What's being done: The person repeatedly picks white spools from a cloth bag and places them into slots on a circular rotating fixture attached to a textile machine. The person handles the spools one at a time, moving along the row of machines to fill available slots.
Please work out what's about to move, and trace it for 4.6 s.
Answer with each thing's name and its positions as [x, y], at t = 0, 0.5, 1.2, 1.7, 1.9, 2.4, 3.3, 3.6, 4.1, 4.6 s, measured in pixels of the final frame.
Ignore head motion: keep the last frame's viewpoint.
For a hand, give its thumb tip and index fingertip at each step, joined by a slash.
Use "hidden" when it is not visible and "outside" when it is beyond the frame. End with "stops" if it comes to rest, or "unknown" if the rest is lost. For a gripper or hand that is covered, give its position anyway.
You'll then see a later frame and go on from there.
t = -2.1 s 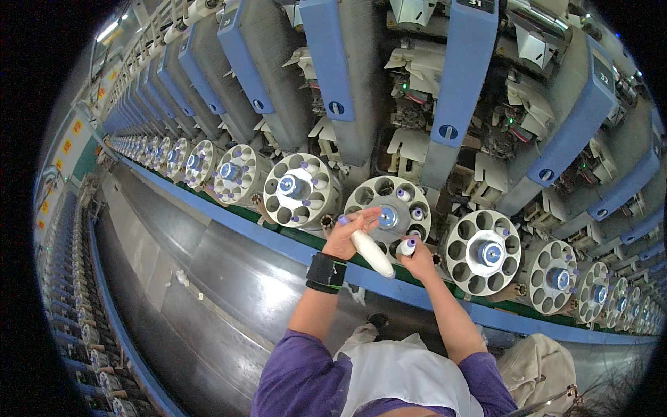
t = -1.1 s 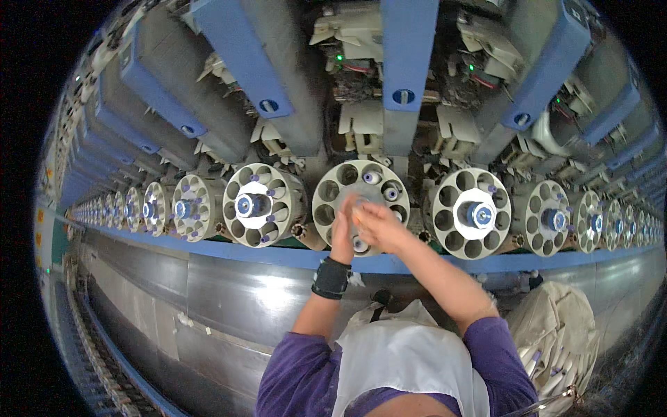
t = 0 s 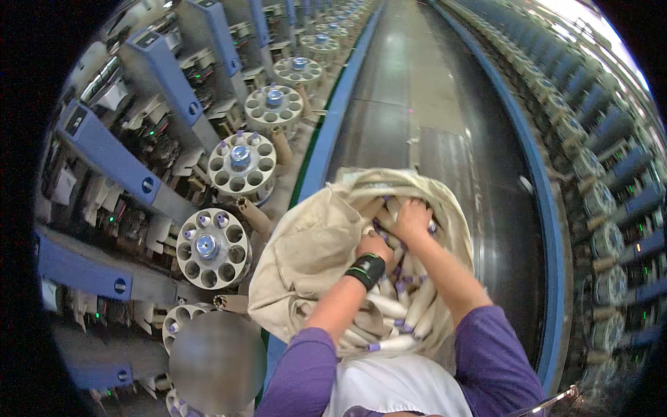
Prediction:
white spool with purple tip: hidden [426, 213] [249, 341] [212, 344] [185, 325] [182, 320] stops
white spool with purple tip: hidden [403, 213] [257, 355] [209, 384] [202, 375] [191, 348] [193, 333] [194, 327] stops
white spool with purple tip: hidden [376, 241] [245, 370] [209, 405] [203, 395] [191, 367] [187, 349] [197, 339] [186, 348] [189, 351]
left hand: [382, 246]/[372, 238] [377, 234]/[384, 224] [226, 357]/[226, 344] [195, 400]/[189, 388] [191, 388]/[186, 377] [177, 362]/[176, 355] [177, 342]/[184, 339] [190, 327]/[190, 323] [171, 343]/[178, 336] [187, 347]/[196, 347]
right hand: [399, 224]/[411, 205] [421, 240]/[415, 209] [253, 355]/[233, 328] [224, 345]/[206, 337] [192, 331]/[176, 324] [190, 343]/[188, 338] [193, 333]/[198, 332] [178, 319]/[182, 323] [196, 335]/[195, 332] [178, 330]/[181, 329]

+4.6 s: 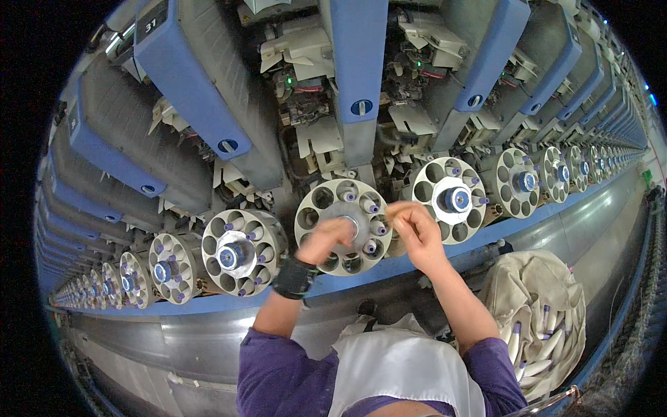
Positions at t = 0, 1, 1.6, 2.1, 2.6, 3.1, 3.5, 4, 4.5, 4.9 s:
white spool with purple tip: hidden [546, 339] [581, 302] [576, 256] [475, 239] [463, 215] [465, 216] [468, 218] stops
white spool with purple tip: hidden hidden hidden [579, 276] [488, 261] [466, 235] [461, 222] [452, 236] hidden hidden
white spool with purple tip: hidden hidden hidden [570, 272] [471, 267] [453, 241] [446, 229] [440, 237] [426, 217] [418, 212]
left hand: [350, 228]/[354, 237] [530, 341]/[538, 319] [552, 307]/[546, 299] [578, 262]/[580, 261] [474, 245]/[476, 240] [467, 222]/[463, 218] [450, 206]/[452, 203] [455, 219]/[453, 209] [416, 179]/[422, 167] [355, 145]/[363, 139]
right hand: [393, 225]/[392, 225] [536, 347]/[543, 349] [586, 310]/[580, 300] [577, 278]/[584, 261] [488, 234]/[489, 234] [468, 204]/[458, 208] [463, 223]/[459, 216] [462, 207]/[460, 214] [425, 226]/[424, 219] [426, 231]/[430, 222]

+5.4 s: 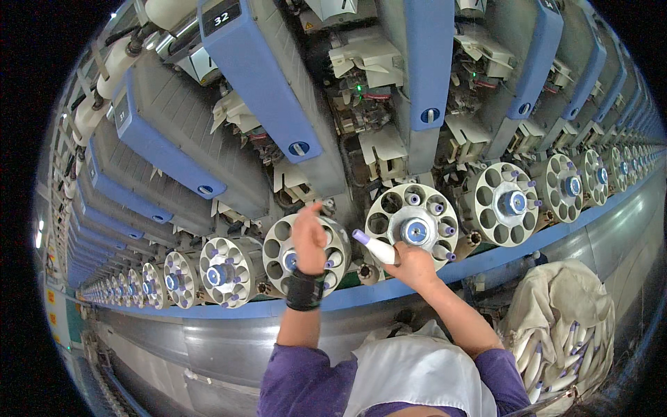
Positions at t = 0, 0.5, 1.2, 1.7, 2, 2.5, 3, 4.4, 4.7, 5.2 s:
white spool with purple tip: [377, 248] [362, 254] [374, 263] [387, 260] [383, 254] [375, 261] [379, 257] hidden hidden hidden
left hand: [311, 215]/[322, 206] [334, 214]/[362, 201] [376, 210]/[407, 214] [387, 209]/[411, 218] [393, 206]/[415, 219] [390, 256]/[393, 251] [388, 270]/[388, 253] [404, 213]/[411, 211] [431, 208]/[433, 207] [567, 370]/[561, 366]
right hand: [385, 265]/[398, 253] [398, 262]/[395, 257] [393, 254]/[390, 249] [396, 242]/[398, 238] [397, 234]/[398, 230] [425, 212]/[427, 208] [471, 196]/[467, 194] [425, 230]/[422, 226] [438, 270]/[439, 264] [554, 392]/[560, 399]

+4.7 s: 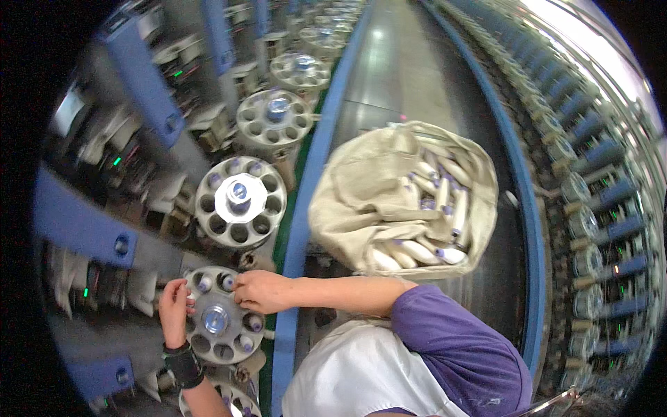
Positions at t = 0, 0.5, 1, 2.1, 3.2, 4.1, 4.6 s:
white spool with purple tip: hidden [465, 219] [471, 158] [435, 100] [278, 177] stops
white spool with purple tip: hidden hidden hidden [444, 107] [261, 190] [277, 201] [277, 201]
white spool with purple tip: hidden hidden hidden [426, 136] [267, 229] [251, 236] [224, 243]
left hand: [189, 284]/[192, 279] [442, 196]/[435, 199] [447, 170]/[448, 178] [424, 116]/[426, 109] [247, 213]/[242, 192] [205, 222]/[204, 205] [208, 228]/[207, 219]
right hand: [247, 305]/[244, 299] [458, 216]/[471, 209] [469, 168]/[459, 161] [431, 126]/[421, 109] [267, 178]/[263, 185] [242, 202]/[246, 207] [221, 229]/[224, 224]

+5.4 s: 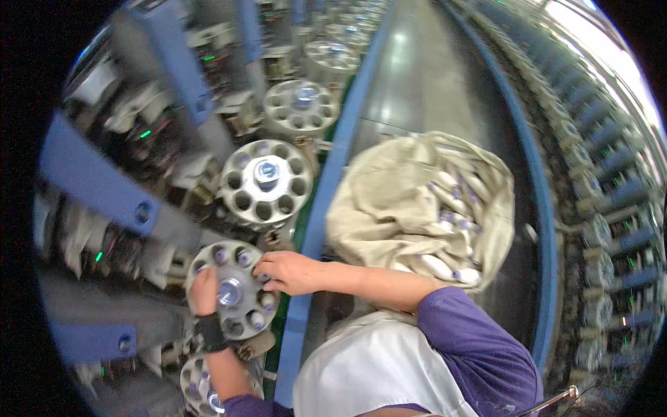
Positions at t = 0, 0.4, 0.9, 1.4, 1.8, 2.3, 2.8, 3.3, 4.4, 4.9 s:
beige cloth bag of spools: [421, 214] [421, 214] [449, 158] [437, 129] stops
white spool with purple tip: hidden hidden [482, 204] [435, 153] [437, 132] [308, 159] [283, 169] [284, 155] stops
white spool with purple tip: hidden hidden hidden hidden [432, 134] [322, 169] [290, 177] [281, 167] hidden hidden
white spool with purple tip: hidden hidden hidden [433, 187] [424, 155] [327, 192] [293, 189] [296, 185] [298, 192] [272, 204]
left hand: [213, 267]/[213, 272] [429, 239]/[434, 217] [409, 148]/[402, 148] [441, 161]/[441, 169] [424, 129]/[427, 124] [295, 173]/[297, 163] [276, 163]/[270, 163] [249, 176]/[250, 179] [256, 191]/[245, 189] [260, 195]/[255, 195]
right hand: [271, 286]/[260, 270] [470, 227]/[469, 219] [478, 205]/[476, 199] [443, 166]/[442, 155] [449, 132]/[437, 130] [315, 147]/[318, 146] [278, 152]/[272, 155] [304, 157]/[295, 151] [290, 174]/[289, 178] [266, 193]/[268, 194]

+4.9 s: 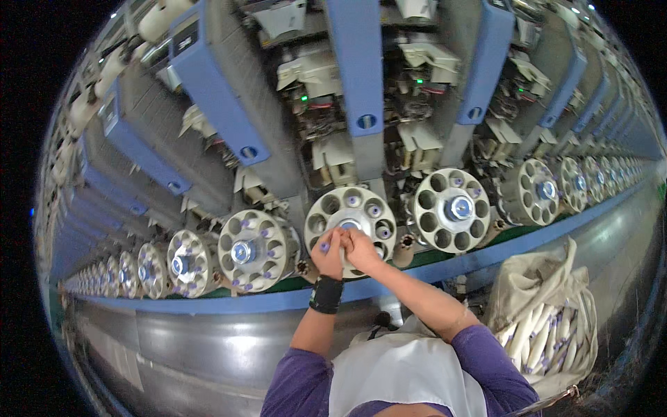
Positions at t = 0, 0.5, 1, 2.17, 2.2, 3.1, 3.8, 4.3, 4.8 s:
white spool with purple tip: [333, 248] [357, 265] hidden hidden hidden hidden hidden hidden hidden
white spool with purple tip: hidden hidden hidden [538, 244] [532, 242] [465, 189] [465, 189] [465, 189] hidden
white spool with purple tip: hidden hidden hidden [535, 251] [531, 250] [459, 209] hidden hidden [492, 216]
white spool with purple tip: hidden hidden hidden [528, 270] [524, 271] [458, 229] [451, 220] [454, 234] [477, 228]
left hand: [336, 233]/[337, 227] [320, 195]/[331, 196] [493, 275]/[498, 276] [523, 240]/[527, 234] [511, 237]/[516, 229] [441, 202]/[444, 193] [427, 196]/[430, 196] [440, 218]/[439, 220] [459, 179]/[452, 191]
right hand: [342, 236]/[345, 237] [360, 209]/[364, 204] [539, 288]/[548, 281] [539, 261]/[535, 237] [531, 257]/[526, 232] [450, 214]/[447, 202] [455, 218]/[455, 216] [455, 212]/[453, 217] [472, 169]/[469, 175]

